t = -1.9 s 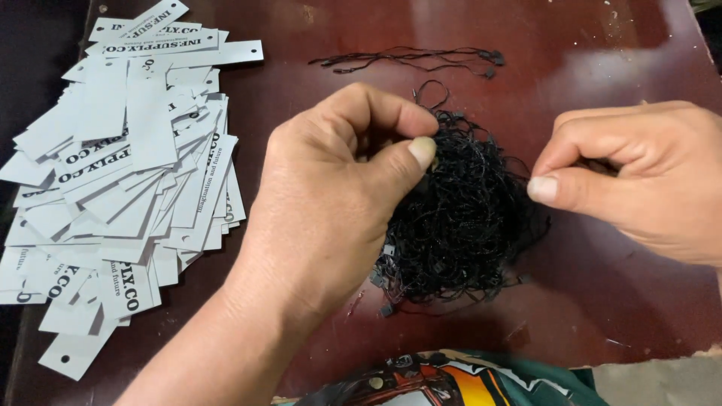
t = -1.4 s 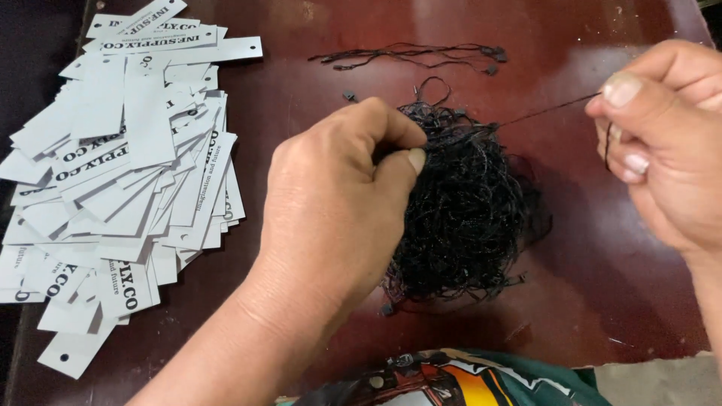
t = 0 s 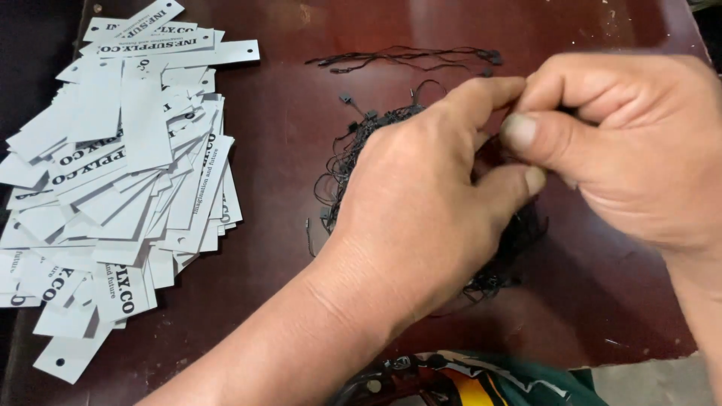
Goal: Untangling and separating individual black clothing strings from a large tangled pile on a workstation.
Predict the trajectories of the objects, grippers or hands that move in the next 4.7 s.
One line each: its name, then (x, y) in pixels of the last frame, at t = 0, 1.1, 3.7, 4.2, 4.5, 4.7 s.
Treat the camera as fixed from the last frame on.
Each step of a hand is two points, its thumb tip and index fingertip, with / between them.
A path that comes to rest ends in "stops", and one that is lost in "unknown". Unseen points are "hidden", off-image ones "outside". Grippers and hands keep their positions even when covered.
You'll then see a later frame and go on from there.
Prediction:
single black tag string: (496, 133) (536, 127) hidden hidden hidden hidden
left hand: (531, 170)/(514, 90) (377, 41)/(374, 56) (286, 34)/(283, 33) unknown
right hand: (498, 125)/(517, 145) (530, 17)/(540, 50) (527, 38)/(526, 59) (487, 36)/(477, 52) (501, 23)/outside (489, 67)/(468, 63)

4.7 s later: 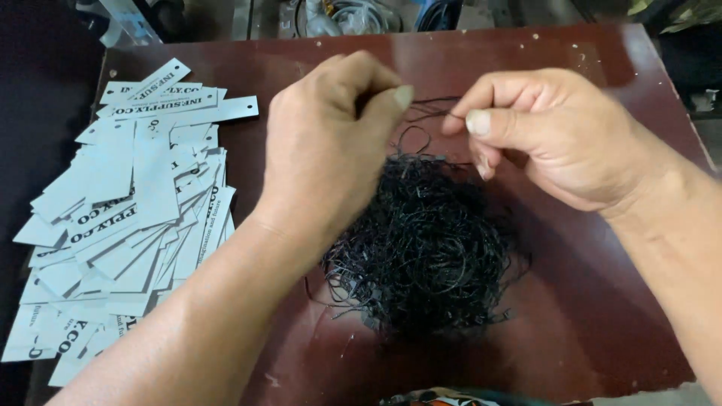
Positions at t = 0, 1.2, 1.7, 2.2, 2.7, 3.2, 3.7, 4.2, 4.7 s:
small bundle of straight black strings: (426, 107) (426, 107) (426, 107) (426, 107) (426, 107) (426, 107) (426, 107) (426, 107) (394, 115)
single black tag string: hidden (330, 67) (364, 70) (390, 73) (410, 75) (401, 119) (397, 116) hidden hidden
left hand: (402, 94)/(396, 110) (213, 35)/(215, 61) unknown
right hand: (465, 127)/(447, 123) (483, 132)/(459, 117) (444, 167)/(396, 33) (467, 129)/(447, 110) (522, 89)/(499, 89) (493, 117)/(479, 114) (485, 116)/(482, 112) (452, 122)/(460, 76) (467, 110)/(466, 108)

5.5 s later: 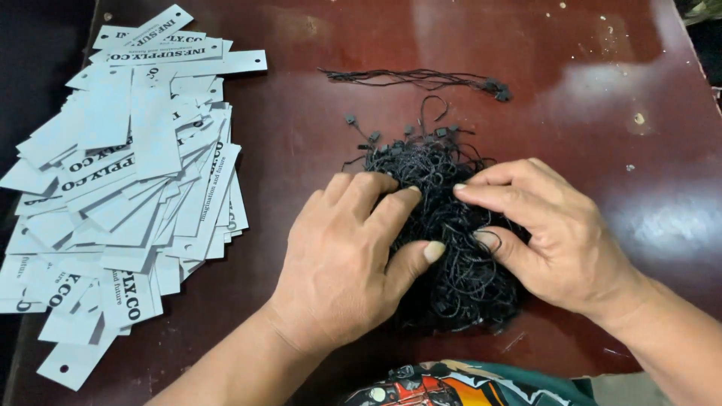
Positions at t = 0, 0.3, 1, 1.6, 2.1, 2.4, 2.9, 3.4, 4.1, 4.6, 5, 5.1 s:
tangled pile of black strings: (440, 226) (445, 254) (437, 267) (437, 267) (437, 267) (437, 267) (437, 267) (437, 267) (437, 267) (437, 267) (447, 269) (448, 269)
small bundle of straight black strings: (415, 78) (415, 78) (415, 78) (415, 78) (416, 79) (417, 85) (421, 87) (418, 96) (414, 103) stops
left hand: (440, 243)/(411, 194) (436, 270)/(409, 209) (409, 189)/(371, 109) (359, 92)/(354, 43) (359, 83)/(343, 77) (345, 79)/(333, 79) (359, 82)/(345, 77) (337, 84)/(331, 92) (341, 91)/(334, 98) (322, 176)/(337, 132) (401, 223)/(404, 227) (401, 214)/(404, 216)
right hand: (480, 235)/(459, 190) (490, 261)/(469, 214) (521, 189)/(457, 139) (504, 101)/(508, 57) (482, 88)/(476, 80) (486, 89)/(484, 89) (487, 91)/(482, 81) (490, 99)/(483, 92) (487, 103)/(482, 93) (536, 203)/(507, 184) (528, 196)/(517, 194) (532, 193)/(520, 189)

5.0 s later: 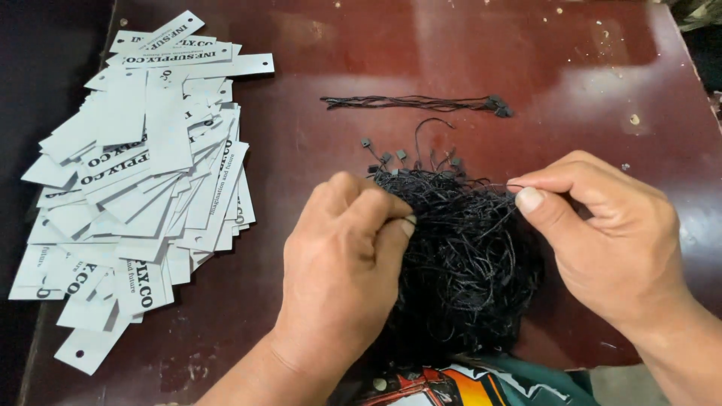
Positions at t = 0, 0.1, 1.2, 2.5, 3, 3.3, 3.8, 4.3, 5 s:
single black tag string: (491, 185) (495, 183) (457, 218) (594, 193) (530, 222) (526, 203) (476, 166) (431, 76) (422, 85)
left hand: (400, 216)/(403, 219) (400, 207)/(404, 209) (428, 221)/(418, 231) (496, 281)/(480, 282) (586, 249)/(561, 190) (466, 217)/(462, 237) (350, 150)/(366, 169) (336, 68)/(347, 72) (331, 84)/(334, 85)
right hand: (524, 191)/(513, 189) (527, 187)/(516, 185) (487, 225)/(475, 223) (709, 149)/outside (555, 230)/(549, 204) (601, 193)/(581, 173) (631, 185)/(600, 178) (534, 95)/(517, 97) (517, 85)/(512, 83)

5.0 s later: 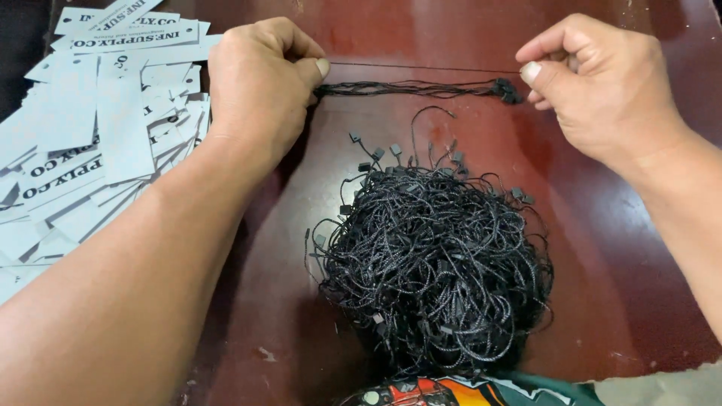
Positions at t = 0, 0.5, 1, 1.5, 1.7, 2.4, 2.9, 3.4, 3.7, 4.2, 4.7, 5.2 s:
tangled pile of black strings: (434, 268) (434, 268) (434, 268) (434, 268) (434, 268) (367, 220) (422, 229) (401, 228) (484, 315) (475, 309) stops
single black tag string: (423, 67) (418, 75) (417, 81) hidden hidden hidden hidden hidden hidden hidden hidden hidden
single black tag string: hidden hidden hidden hidden hidden (561, 239) (699, 254) (589, 225) (523, 208) (537, 220) (516, 246) (632, 277)
left hand: (318, 67)/(322, 68) (318, 72)/(324, 75) (322, 72)/(325, 77) (274, 105)/(283, 65) (360, 172)/(358, 155) (550, 301)/(541, 195) (552, 322)/(533, 298) (533, 343)/(513, 327) (492, 272)/(499, 244) (444, 229)/(454, 232) (507, 277)/(501, 261) (427, 246)/(426, 263)
right hand: (531, 66)/(525, 63) (523, 76)/(521, 79) (520, 77)/(512, 80) (571, 87)/(558, 76) (564, 170)/(523, 157) (609, 241)/(568, 202) outside (469, 222)/(455, 214) (532, 213)/(503, 200) (551, 217)/(543, 224) (527, 290)/(518, 273) outside/(708, 136)

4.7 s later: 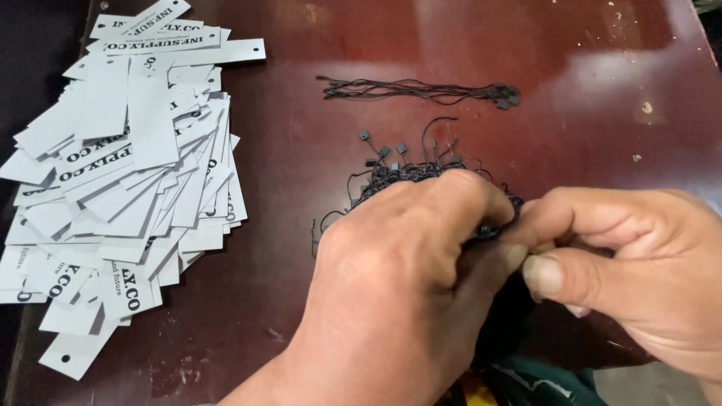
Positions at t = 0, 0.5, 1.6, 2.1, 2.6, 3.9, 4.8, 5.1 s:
tangled pile of black strings: (417, 180) (417, 180) (460, 261) (470, 268) (468, 289) (460, 263) (459, 248) (459, 248)
single black tag string: (508, 226) (619, 264) hidden hidden hidden (591, 192) (530, 214) (536, 203)
left hand: (498, 246)/(492, 230) (427, 221)/(425, 238) (422, 224)/(422, 213) (441, 221)/(469, 215) (449, 248)/(453, 236) (407, 243)/(407, 248) (429, 229)/(426, 247) (381, 190)/(383, 151)
right hand: (520, 270)/(512, 256) (715, 127)/(683, 133) unknown

